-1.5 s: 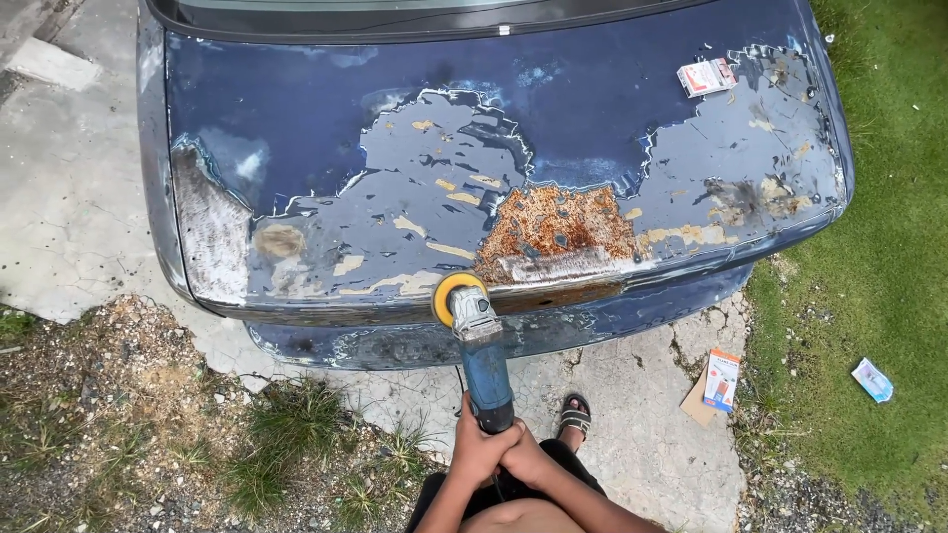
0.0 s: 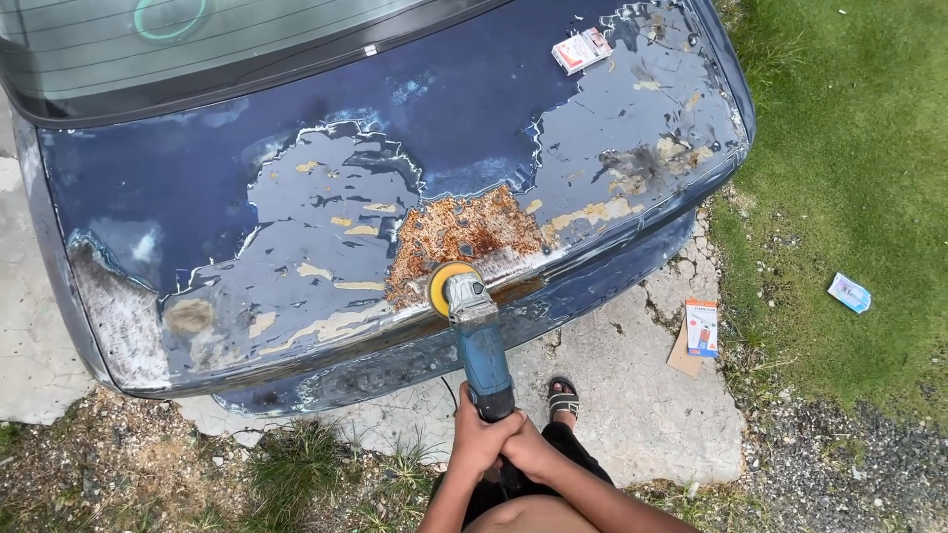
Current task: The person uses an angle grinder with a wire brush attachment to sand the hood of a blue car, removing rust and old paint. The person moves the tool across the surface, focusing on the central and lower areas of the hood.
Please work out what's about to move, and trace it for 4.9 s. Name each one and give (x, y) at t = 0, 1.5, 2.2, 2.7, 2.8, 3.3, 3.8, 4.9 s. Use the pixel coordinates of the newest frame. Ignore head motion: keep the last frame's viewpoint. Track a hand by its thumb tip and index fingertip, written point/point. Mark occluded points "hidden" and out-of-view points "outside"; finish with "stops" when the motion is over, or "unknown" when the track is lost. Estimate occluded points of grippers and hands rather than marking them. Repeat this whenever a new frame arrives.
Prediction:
blue angle grinder with yellow disc: (480, 348) (500, 348) (435, 372) (410, 364) (415, 357) (482, 330) (567, 304) (470, 344)
left hand: (520, 414)/(490, 387) (543, 411)/(508, 383) (479, 431)/(450, 407) (455, 422)/(418, 395) (463, 411)/(416, 381) (524, 345)/(491, 331) (608, 323)/(573, 313) (510, 353)/(484, 344)
right hand: (491, 438)/(485, 436) (510, 434)/(499, 426) (459, 458)/(450, 458) (440, 451)/(429, 454) (443, 446)/(432, 445) (491, 430)/(499, 430) (566, 407)/(577, 420) (496, 447)/(514, 454)

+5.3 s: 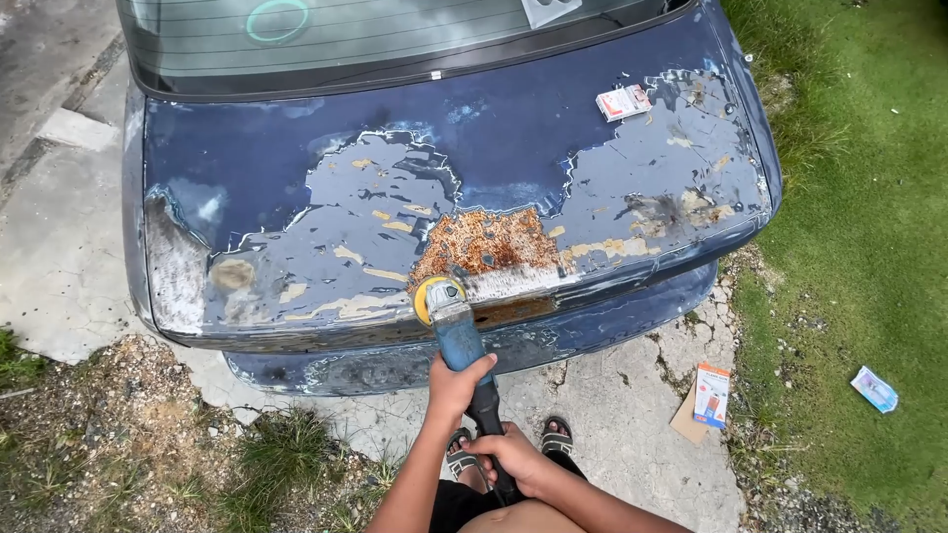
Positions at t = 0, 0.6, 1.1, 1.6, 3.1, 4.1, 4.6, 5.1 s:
blue angle grinder with yellow disc: (459, 343) (496, 333) (426, 354) (487, 338) (518, 344) (502, 320) (440, 331) (423, 323)
left hand: (494, 357)/(472, 347) (526, 355)/(503, 341) (462, 364)/(438, 359) (519, 354)/(492, 345) (551, 362)/(519, 352) (536, 341)/(505, 332) (474, 346)/(447, 340) (459, 332)/(438, 332)
right hand: (463, 446)/(476, 457) (487, 438)/(505, 444) (444, 457)/(464, 466) (487, 443)/(508, 453) (512, 450)/(534, 459) (494, 426)/(512, 434) (445, 436)/(453, 444) (443, 405)/(456, 391)

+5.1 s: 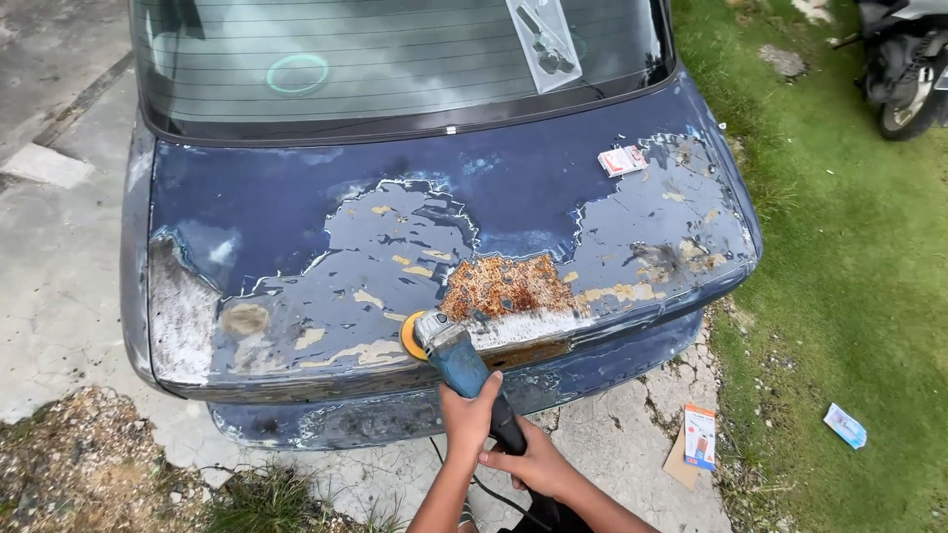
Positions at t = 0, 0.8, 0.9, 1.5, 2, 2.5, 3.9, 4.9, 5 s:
blue angle grinder with yellow disc: (461, 369) (545, 356) (549, 346) (506, 327) (492, 311) (492, 309) (492, 322) (487, 310) (491, 303)
left hand: (500, 377)/(473, 377) (575, 388)/(548, 388) (582, 377)/(552, 371) (593, 330)/(560, 331) (565, 316)/(541, 323) (562, 307)/(540, 314) (564, 310)/(544, 319) (544, 339)/(527, 340) (548, 338)/(532, 340)
right hand: (486, 452)/(495, 438) (594, 391)/(586, 359) (598, 381)/(586, 355) (580, 373)/(566, 342) (566, 359)/(557, 328) (564, 358)/(557, 326) (565, 378)/(575, 374) (523, 395)/(544, 402) (524, 395)/(547, 401)

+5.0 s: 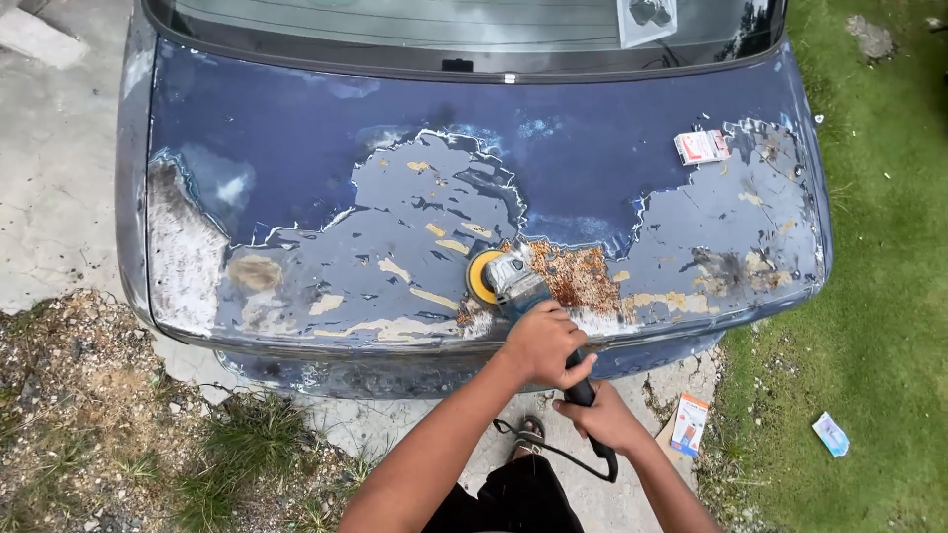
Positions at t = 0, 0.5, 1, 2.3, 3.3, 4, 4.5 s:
blue angle grinder with yellow disc: (530, 303) (532, 323) (531, 335) (529, 295) (522, 301) (507, 359) (536, 301)
left hand: (594, 360)/(570, 352) (597, 375)/(575, 364) (608, 384)/(582, 375) (617, 328)/(580, 333) (605, 341)/(574, 338) (597, 396)/(563, 391) (616, 346)/(581, 345)
right hand: (552, 409)/(577, 423) (565, 425)/(578, 438) (579, 431)/(593, 443) (587, 391)/(603, 386) (576, 402)/(592, 392) (569, 452)/(589, 446) (585, 407)/(599, 409)

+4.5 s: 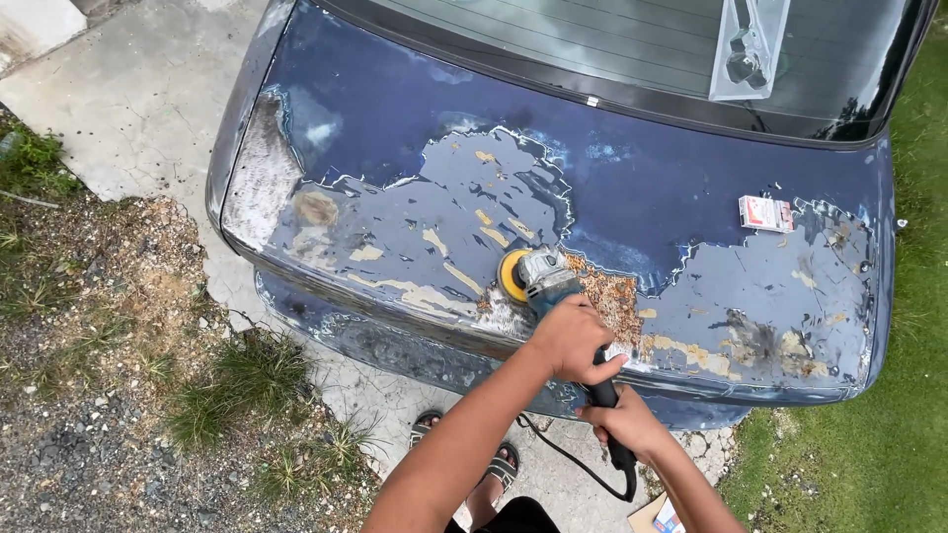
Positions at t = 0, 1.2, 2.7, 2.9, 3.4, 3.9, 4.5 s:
blue angle grinder with yellow disc: (557, 301) (539, 302) (449, 324) (447, 326) (447, 318) (456, 310) (473, 305)
left hand: (623, 361)/(589, 354) (603, 368)/(565, 360) (443, 385)/(438, 369) (440, 386)/(436, 369) (439, 376)/(435, 359) (450, 366)/(444, 352) (471, 360)/(463, 349)
right hand: (575, 416)/(589, 422) (550, 420)/(568, 426) (392, 393)/(399, 378) (388, 390)/(395, 376) (384, 381)/(388, 367) (395, 372)/(398, 363) (415, 369)/(416, 359)

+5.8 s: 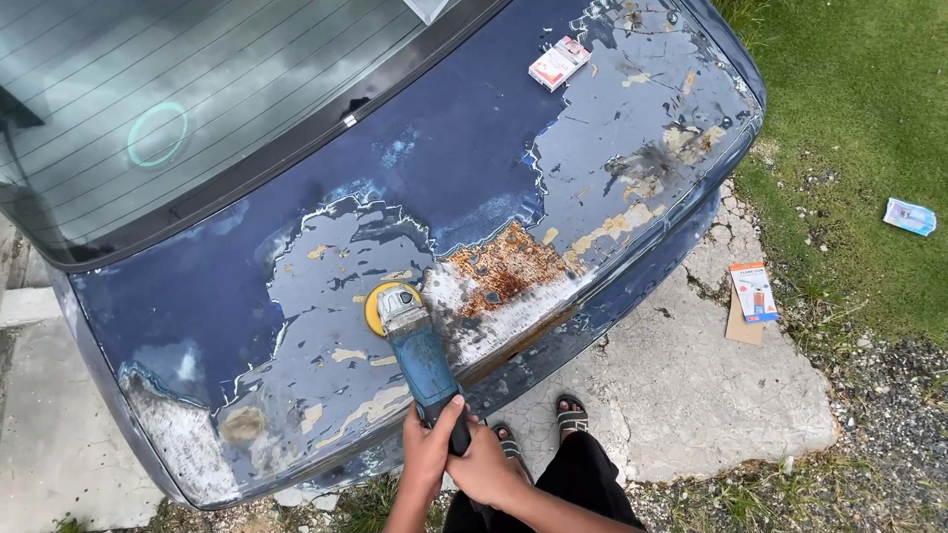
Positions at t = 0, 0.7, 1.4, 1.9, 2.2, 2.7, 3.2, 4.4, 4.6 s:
blue angle grinder with yellow disc: (419, 360) (429, 331) (428, 331) (424, 347) (421, 375) (410, 409) (408, 432) (407, 449) (423, 438)
left hand: (460, 400)/(451, 394) (470, 367)/(460, 364) (471, 364)/(461, 363) (464, 383)/(455, 380) (460, 416)/(449, 409) (446, 455)/(438, 445) (442, 485)/(436, 472) (444, 499)/(437, 483) (453, 497)/(446, 480)
right hand: (437, 449)/(429, 438) (450, 417)/(443, 417) (452, 417)/(450, 418) (447, 437)/(444, 441) (437, 465)/(427, 455) (421, 502)/(417, 496) (410, 530)/(408, 524) outside/(407, 522) outside/(414, 519)

